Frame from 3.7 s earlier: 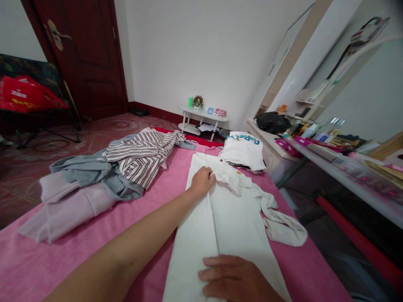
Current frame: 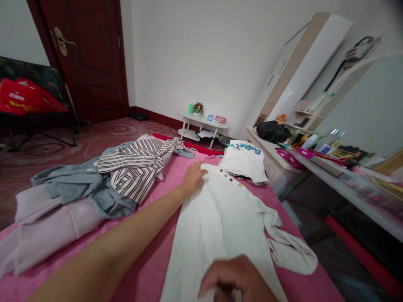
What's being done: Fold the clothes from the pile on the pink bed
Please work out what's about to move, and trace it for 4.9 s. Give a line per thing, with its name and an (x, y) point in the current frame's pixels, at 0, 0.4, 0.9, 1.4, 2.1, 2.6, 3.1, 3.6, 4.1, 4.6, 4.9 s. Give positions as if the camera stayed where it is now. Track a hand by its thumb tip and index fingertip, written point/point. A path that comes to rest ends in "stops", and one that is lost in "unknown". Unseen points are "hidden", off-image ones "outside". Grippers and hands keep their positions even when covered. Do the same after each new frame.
white long-sleeved top with buttons: (220, 228) (220, 232) (228, 236) (226, 243) (218, 247) (216, 248) (209, 231) (203, 230) stops
left hand: (207, 182)/(210, 175) (200, 204)/(200, 201) (219, 243)/(220, 215) (217, 250)/(224, 234) (191, 202)/(195, 192) (202, 162)/(208, 158) (144, 199)/(152, 207) (116, 157)/(120, 158) (171, 176)/(175, 178) (160, 207)/(163, 202) (149, 207)/(157, 199)
right hand: (209, 256)/(202, 264) (218, 232)/(208, 222) (265, 221)/(266, 213) (295, 201)/(293, 188) outside/(267, 290) outside/(241, 277) (225, 191)/(219, 185) (214, 191)/(211, 184) stops

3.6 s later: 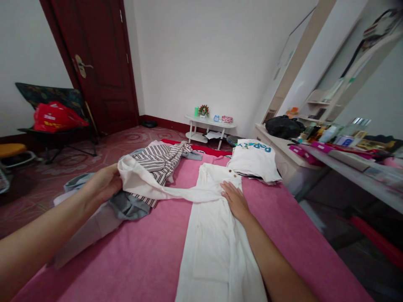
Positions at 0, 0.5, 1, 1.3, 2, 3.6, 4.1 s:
white long-sleeved top with buttons: (214, 231) (215, 229) (215, 230) (215, 230) (215, 231) (216, 222) (220, 252)
left hand: (130, 163)/(133, 164) (180, 179)/(184, 180) (171, 208)/(174, 204) (161, 208)/(168, 200) (126, 211)/(113, 215) (273, 297)/(265, 291) (229, 230)/(233, 211)

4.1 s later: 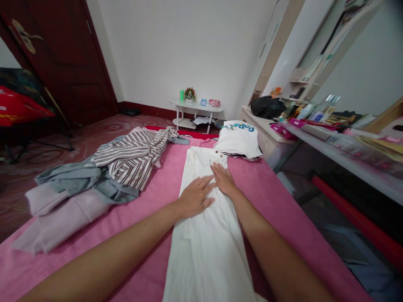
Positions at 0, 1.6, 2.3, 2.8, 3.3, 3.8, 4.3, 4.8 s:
white long-sleeved top with buttons: (208, 220) (209, 196) (208, 192) (214, 145) (208, 180) (209, 173) stops
left hand: (214, 201)/(218, 185) (193, 174)/(191, 176) (191, 163)/(187, 161) (202, 130)/(192, 111) unknown
right hand: (214, 174)/(210, 166) (219, 174)/(221, 171) (223, 166)/(229, 166) (233, 132)/(237, 129) (231, 191)/(224, 185) (242, 188)/(240, 188) (233, 192)/(233, 192) (233, 193)/(232, 194)

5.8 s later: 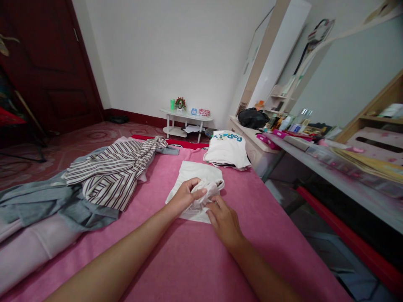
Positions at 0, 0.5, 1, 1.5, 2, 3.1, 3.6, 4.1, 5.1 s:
white long-sleeved top with buttons: (198, 189) (200, 192) (197, 201) (190, 231) (189, 226) (194, 223) (197, 169) (194, 191) (197, 192)
left hand: (209, 189)/(205, 189) (207, 212)/(197, 220) (174, 208)/(178, 196) (197, 197)/(204, 182) (195, 193)/(193, 176) (180, 174)/(179, 169) (182, 139)/(181, 133) (168, 208)/(173, 211) (192, 185)/(190, 175)
right hand: (210, 210)/(204, 205) (232, 204)/(226, 205) (217, 209)/(215, 195) (203, 189)/(200, 174) (197, 185)/(199, 176) (200, 180)/(200, 172) (209, 146)/(214, 142) (225, 215)/(213, 213) (202, 181)/(205, 174)

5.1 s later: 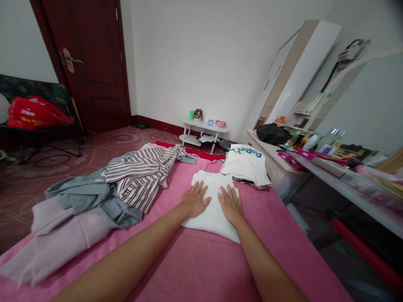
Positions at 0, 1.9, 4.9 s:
white long-sleeved top with buttons: (214, 206) (203, 206) (247, 159)
left hand: (210, 197)/(207, 187) (209, 217)/(211, 198) (201, 202)/(203, 199)

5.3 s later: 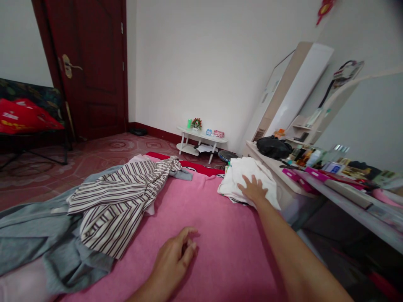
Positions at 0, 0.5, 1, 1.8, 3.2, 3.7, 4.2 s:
striped shirt: (121, 200) (121, 200) (121, 200) (121, 200) (183, 268) (184, 247) (198, 235)
left hand: (195, 242)/(198, 233) (194, 250)/(199, 244) (195, 246)/(200, 239) (178, 233)/(186, 226) (168, 227)/(170, 225) (132, 281)/(164, 241) (140, 252)/(158, 232)
right hand: (239, 182)/(243, 175) (238, 190)/(239, 182) (272, 169)/(277, 170) (198, 232)/(202, 216) (226, 223)/(226, 215) outside/(192, 261) (261, 221)/(257, 213)

